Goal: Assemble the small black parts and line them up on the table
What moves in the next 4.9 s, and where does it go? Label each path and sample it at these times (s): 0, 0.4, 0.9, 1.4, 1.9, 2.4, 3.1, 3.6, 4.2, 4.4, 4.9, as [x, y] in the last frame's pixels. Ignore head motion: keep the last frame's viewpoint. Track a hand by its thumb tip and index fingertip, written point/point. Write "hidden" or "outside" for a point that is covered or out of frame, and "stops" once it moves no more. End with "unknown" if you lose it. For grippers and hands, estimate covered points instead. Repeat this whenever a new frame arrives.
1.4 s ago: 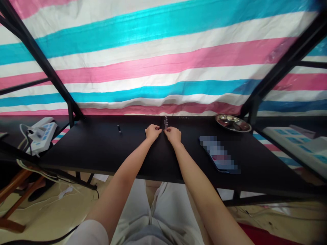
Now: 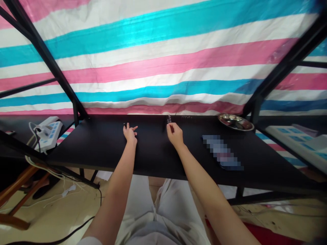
small black wand cap: [125, 125] [146, 125] [152, 128] [150, 127] [151, 129] [148, 127] [151, 127] [163, 128] stops
small clear tube: [139, 127] [148, 125] [155, 130] [154, 129] [154, 130] [155, 130] [167, 131] [169, 130] stops
left hand: [132, 126]/[125, 122] [147, 124]/[149, 125] [152, 129]/[154, 128] [152, 127]/[152, 128] [150, 127]/[150, 128] [150, 127]/[149, 128] [153, 129]/[152, 127] [167, 129]/[165, 129] [162, 135]/[159, 125] [163, 135]/[162, 125] [162, 134]/[165, 130]
right hand: [168, 126]/[166, 126] [159, 130]/[157, 130] [158, 130]/[159, 135] [157, 130]/[158, 133] [157, 131]/[157, 133] [157, 133]/[155, 130] [167, 135]/[166, 134] [170, 130]/[170, 131] [171, 134]/[172, 133] stops

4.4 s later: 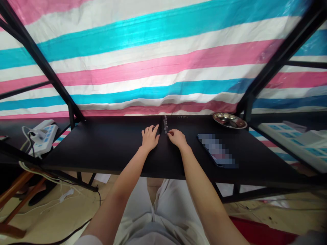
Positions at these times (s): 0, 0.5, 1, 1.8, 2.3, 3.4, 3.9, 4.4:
small black wand cap: [158, 129] [158, 130] [157, 128] [156, 128] [156, 126] [157, 130] [155, 128] [134, 123]
small clear tube: [167, 132] [166, 132] [165, 130] [163, 130] [162, 131] [161, 131] [158, 129] [135, 125]
left hand: [158, 135]/[158, 125] [158, 134]/[161, 131] [156, 130]/[156, 129] [155, 129]/[155, 127] [155, 129]/[157, 124] [158, 131]/[159, 130] [158, 131]/[158, 126] [136, 126]/[135, 124]
right hand: [168, 134]/[168, 133] [167, 135]/[167, 133] [165, 132]/[166, 132] [164, 133]/[164, 135] [162, 135]/[163, 136] [160, 133]/[161, 135] [158, 134]/[160, 136] [158, 135]/[157, 134]

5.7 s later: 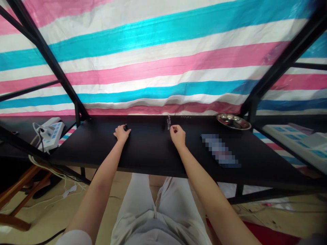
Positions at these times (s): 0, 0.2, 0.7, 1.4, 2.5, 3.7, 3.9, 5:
small black wand cap: hidden hidden hidden [153, 128] [154, 127] [156, 130] [156, 131] [133, 124]
small clear tube: hidden hidden hidden [169, 128] [161, 129] [161, 131] [160, 131] [134, 127]
left hand: [130, 129]/[125, 126] [134, 126]/[126, 118] [164, 132]/[166, 123] [153, 130]/[153, 128] [153, 129]/[153, 128] [157, 132]/[157, 131] [157, 133]/[157, 132] [132, 121]/[132, 121]
right hand: [172, 128]/[171, 128] [171, 129]/[171, 129] [171, 129]/[171, 127] [168, 129]/[169, 129] [163, 131]/[163, 132] [162, 132]/[161, 132] [163, 132]/[161, 131] [157, 133]/[157, 132]

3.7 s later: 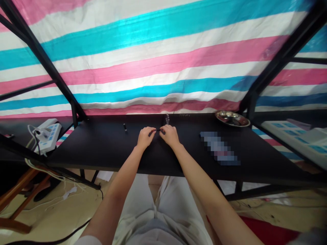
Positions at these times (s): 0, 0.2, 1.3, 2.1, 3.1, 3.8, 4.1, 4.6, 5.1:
small black wand cap: [155, 130] [155, 131] [131, 124] [128, 126] stops
small clear tube: [159, 130] [158, 130] [133, 127] [129, 129] stops
left hand: [155, 132]/[156, 130] [156, 133]/[155, 131] [130, 120]/[130, 121] [127, 122]/[127, 122] [129, 124]/[130, 122] [162, 127]/[164, 119] [161, 125]/[162, 123] [150, 129]/[149, 128] [150, 131]/[150, 130]
right hand: [161, 131]/[160, 131] [161, 131]/[160, 131] [156, 133]/[155, 131] [156, 133]/[156, 132] [159, 130]/[158, 130] [169, 130]/[168, 124] [167, 130]/[166, 125] [163, 129]/[165, 124] [163, 128]/[165, 125]

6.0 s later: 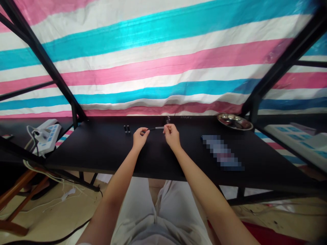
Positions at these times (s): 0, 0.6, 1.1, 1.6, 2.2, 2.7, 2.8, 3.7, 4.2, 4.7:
small black wand cap: [150, 130] [153, 132] [156, 129] [134, 126] stops
small clear tube: [159, 128] [158, 132] [160, 129] [134, 130] stops
small black wand cap: hidden hidden hidden hidden hidden hidden hidden hidden [153, 125] [148, 130]
left hand: [149, 131]/[148, 130] [153, 133]/[152, 132] [156, 131]/[157, 129] [134, 124]/[135, 124] [131, 126]/[132, 126] [131, 127]/[132, 125] [133, 127]/[133, 124] [162, 127]/[166, 120] [154, 127]/[154, 125] [148, 131]/[148, 130]
right hand: [165, 127]/[165, 128] [162, 128]/[161, 130] [163, 133]/[160, 127] [162, 134]/[159, 129] [161, 134]/[158, 130] [161, 134]/[158, 131] [161, 134]/[158, 131] [165, 133]/[167, 127] [165, 130]/[166, 125] [164, 128]/[165, 124]

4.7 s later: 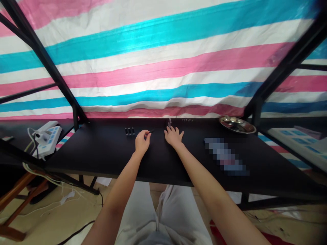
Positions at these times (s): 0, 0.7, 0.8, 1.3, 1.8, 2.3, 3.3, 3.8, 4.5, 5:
small black wand cap: [150, 133] [149, 132] [150, 132] [151, 131] [155, 135] [151, 126] [137, 131] stops
small clear tube: [169, 125] [162, 129] [161, 130] [160, 131] [159, 135] [152, 130] [138, 133] stops
left hand: [150, 134]/[150, 133] [148, 133]/[148, 132] [148, 133]/[148, 132] [149, 133]/[149, 132] [155, 137]/[154, 135] [150, 126]/[151, 126] [137, 129]/[137, 128] [137, 129]/[136, 128] [164, 130]/[168, 119] [165, 126]/[167, 122]
right hand: [166, 131]/[167, 127] [167, 130]/[165, 129] [167, 130]/[165, 130] [166, 129]/[165, 130] [162, 132]/[160, 133] [164, 132]/[161, 129] [166, 132]/[162, 130] [165, 132]/[162, 130] [174, 131]/[172, 128] [175, 131]/[173, 127]

